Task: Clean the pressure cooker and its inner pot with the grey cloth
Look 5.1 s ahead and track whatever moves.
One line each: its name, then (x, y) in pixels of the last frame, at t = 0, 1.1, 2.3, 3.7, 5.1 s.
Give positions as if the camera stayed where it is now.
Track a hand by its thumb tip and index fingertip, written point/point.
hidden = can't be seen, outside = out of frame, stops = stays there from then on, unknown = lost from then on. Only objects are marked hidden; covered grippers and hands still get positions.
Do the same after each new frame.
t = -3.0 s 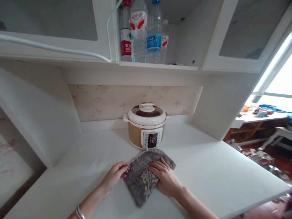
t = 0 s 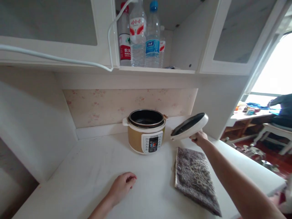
grey patterned cloth: (195, 178) (195, 178) (195, 178) (195, 178) (176, 200)
white-rimmed pressure cooker lid: (189, 127) (181, 133) (183, 134) (184, 133) (182, 135)
gold inner pot with black lining: (146, 119) (146, 119) (147, 118) hidden (98, 156)
left hand: (135, 179)/(136, 181) (136, 178)/(137, 180) (137, 121)/(135, 118) unknown
right hand: (194, 129)/(194, 129) (181, 140)/(182, 142) (184, 146)/(182, 147) (177, 147)/(175, 147) outside/(170, 208)

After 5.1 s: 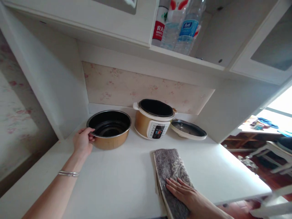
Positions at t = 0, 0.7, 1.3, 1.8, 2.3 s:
grey patterned cloth: (173, 178) (163, 151) (115, 109) (109, 123) (111, 127)
right hand: (187, 209)/(166, 183) (162, 143)/(155, 149) (111, 112)/(109, 107) (104, 134)/(101, 133) (117, 128)/(111, 129)

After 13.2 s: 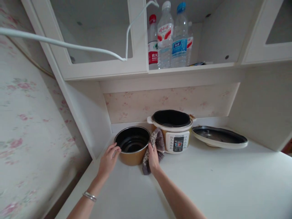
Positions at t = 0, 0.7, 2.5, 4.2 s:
left hand: (119, 150)/(121, 149) (121, 150)/(123, 144) (122, 145)/(124, 141) (116, 145)/(121, 139)

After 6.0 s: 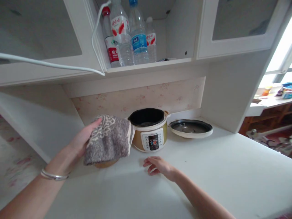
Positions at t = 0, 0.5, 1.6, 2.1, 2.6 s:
grey patterned cloth: (109, 140) (143, 110) hidden hidden (148, 121)
left hand: (103, 126)/(111, 132) (146, 99)/(148, 103) unknown
right hand: (147, 157)/(145, 163) (149, 161)/(146, 169) (150, 169)/(146, 176) (149, 168)/(148, 177) (151, 169)/(152, 180)

